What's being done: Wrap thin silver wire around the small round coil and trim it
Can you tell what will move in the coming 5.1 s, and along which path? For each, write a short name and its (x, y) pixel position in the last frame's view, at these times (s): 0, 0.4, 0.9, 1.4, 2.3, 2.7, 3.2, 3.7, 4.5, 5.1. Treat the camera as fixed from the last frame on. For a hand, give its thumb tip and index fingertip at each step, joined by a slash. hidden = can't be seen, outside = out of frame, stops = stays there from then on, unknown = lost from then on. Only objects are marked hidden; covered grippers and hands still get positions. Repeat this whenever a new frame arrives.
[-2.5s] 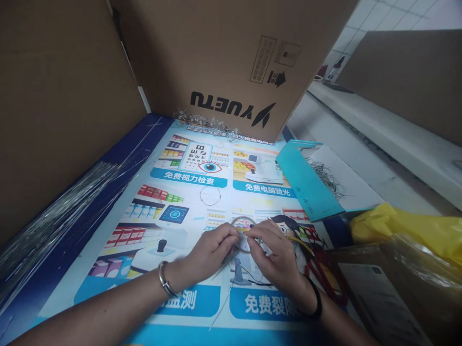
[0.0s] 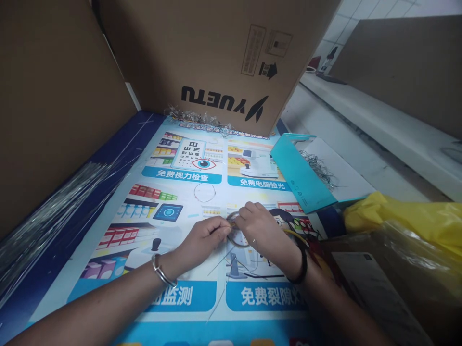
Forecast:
thin silver wire strand: (242, 263) (241, 262) (240, 266) (239, 265) (238, 263) (233, 259) (223, 261) (223, 262) (216, 265) (217, 264)
left hand: (229, 228)/(229, 236) (230, 230)/(229, 240) (233, 234)/(230, 246) (232, 235)/(230, 247) (233, 235)/(231, 247) (233, 235)/(234, 243) (235, 234)/(235, 243) (235, 235)/(237, 242) (225, 219)/(226, 224) (224, 218)/(225, 224)
right hand: (238, 225)/(241, 230) (242, 224)/(243, 230) (244, 229)/(245, 235) (241, 228)/(243, 235) (238, 234)/(241, 239) (240, 236)/(235, 237) (240, 235)/(239, 242) (243, 232)/(242, 239) (229, 230)/(232, 237) (227, 227)/(229, 229)

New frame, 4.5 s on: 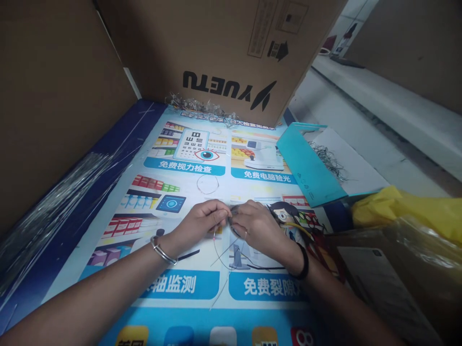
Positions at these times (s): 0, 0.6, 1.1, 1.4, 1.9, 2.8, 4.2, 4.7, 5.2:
left hand: (229, 211)/(230, 216) (228, 211)/(228, 217) (230, 214)/(230, 221) (235, 223)/(236, 232) (236, 225)/(239, 234) (236, 222)/(236, 231) (229, 215)/(230, 221) (228, 213)/(228, 219) (230, 216)/(231, 223)
right hand: (233, 222)/(235, 230) (231, 219)/(233, 221) (247, 212)/(248, 218) (251, 210)/(253, 218) (244, 218)/(245, 224) (245, 218)/(241, 224) (252, 212)/(250, 217) (253, 213)/(257, 221) (251, 214)/(254, 220)

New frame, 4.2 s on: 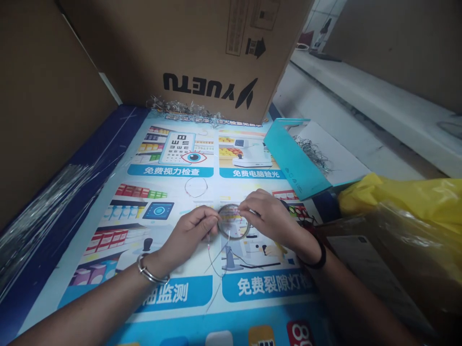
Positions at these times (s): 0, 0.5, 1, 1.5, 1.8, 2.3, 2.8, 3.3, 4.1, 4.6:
thin silver wire strand: (213, 265) (215, 259) (215, 254) (216, 252) (217, 254) (217, 254) (228, 253) (229, 253) (225, 249) (214, 259)
left hand: (217, 217)/(219, 222) (216, 215)/(218, 220) (218, 218)/(221, 225) (218, 218)/(221, 225) (218, 219)/(221, 226) (220, 220)/(220, 228) (223, 230)/(221, 240) (222, 228)/(220, 240) (221, 230)/(219, 240) (222, 225)/(220, 236)
right hand: (240, 211)/(239, 217) (243, 212)/(248, 220) (241, 213)/(245, 219) (241, 214)/(244, 219) (238, 217)/(241, 220) (238, 214)/(240, 220) (233, 219)/(234, 222) stops

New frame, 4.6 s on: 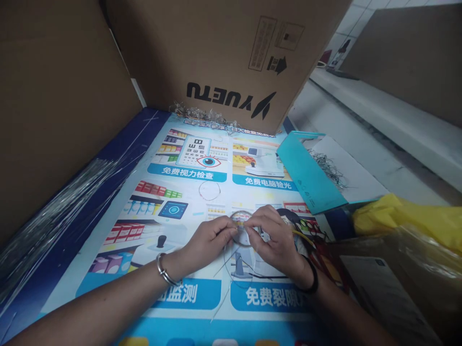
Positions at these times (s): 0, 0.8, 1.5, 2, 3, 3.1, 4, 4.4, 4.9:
left hand: (235, 230)/(232, 241) (239, 232)/(243, 240) (233, 228)/(236, 233) (233, 229)/(236, 234) (235, 229)/(235, 238) (236, 230)/(235, 241) (234, 229)/(233, 238) stops

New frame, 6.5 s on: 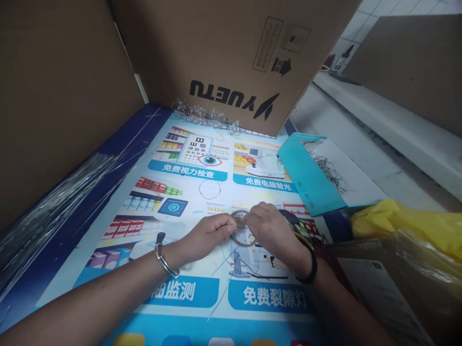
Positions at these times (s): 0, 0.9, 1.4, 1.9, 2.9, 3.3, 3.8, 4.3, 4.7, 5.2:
thin silver wire strand: (235, 258) (236, 258) (235, 256) (233, 255) (232, 255) (232, 254) (228, 257) (223, 256) (223, 260) (222, 261)
right hand: (248, 222)/(250, 227) (244, 221)/(244, 228) (242, 225)/(243, 231) (243, 224)/(242, 228) (245, 230)/(246, 236) (247, 228)/(250, 234) (253, 222)/(252, 227) (253, 229)/(256, 237) (252, 230)/(252, 235) (253, 231)/(252, 234)

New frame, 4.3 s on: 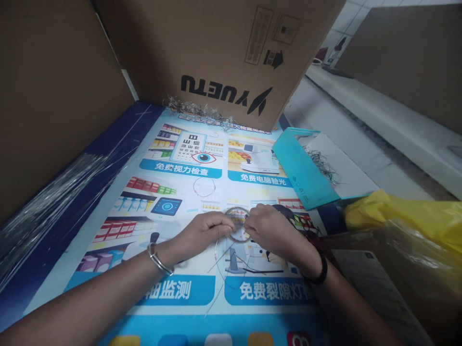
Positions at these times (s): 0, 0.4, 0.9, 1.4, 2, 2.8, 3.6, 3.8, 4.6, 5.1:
thin silver wire strand: (218, 254) (218, 257) (218, 258) (225, 251) stops
left hand: (231, 228)/(235, 231) (232, 228)/(236, 231) (232, 228)/(237, 232) (233, 230)/(235, 237) (233, 230)/(234, 240) (233, 227)/(233, 237) (234, 226)/(233, 236) (234, 225)/(233, 237) (230, 226)/(237, 220) (233, 226)/(231, 233)
right hand: (248, 225)/(252, 233) (248, 226)/(248, 231) (248, 227)/(247, 230) (244, 228)/(247, 231) (242, 225)/(245, 229) (240, 221)/(244, 226) (239, 222)/(243, 226) (240, 223)/(242, 226) (236, 222)/(237, 230) (238, 223)/(239, 228)

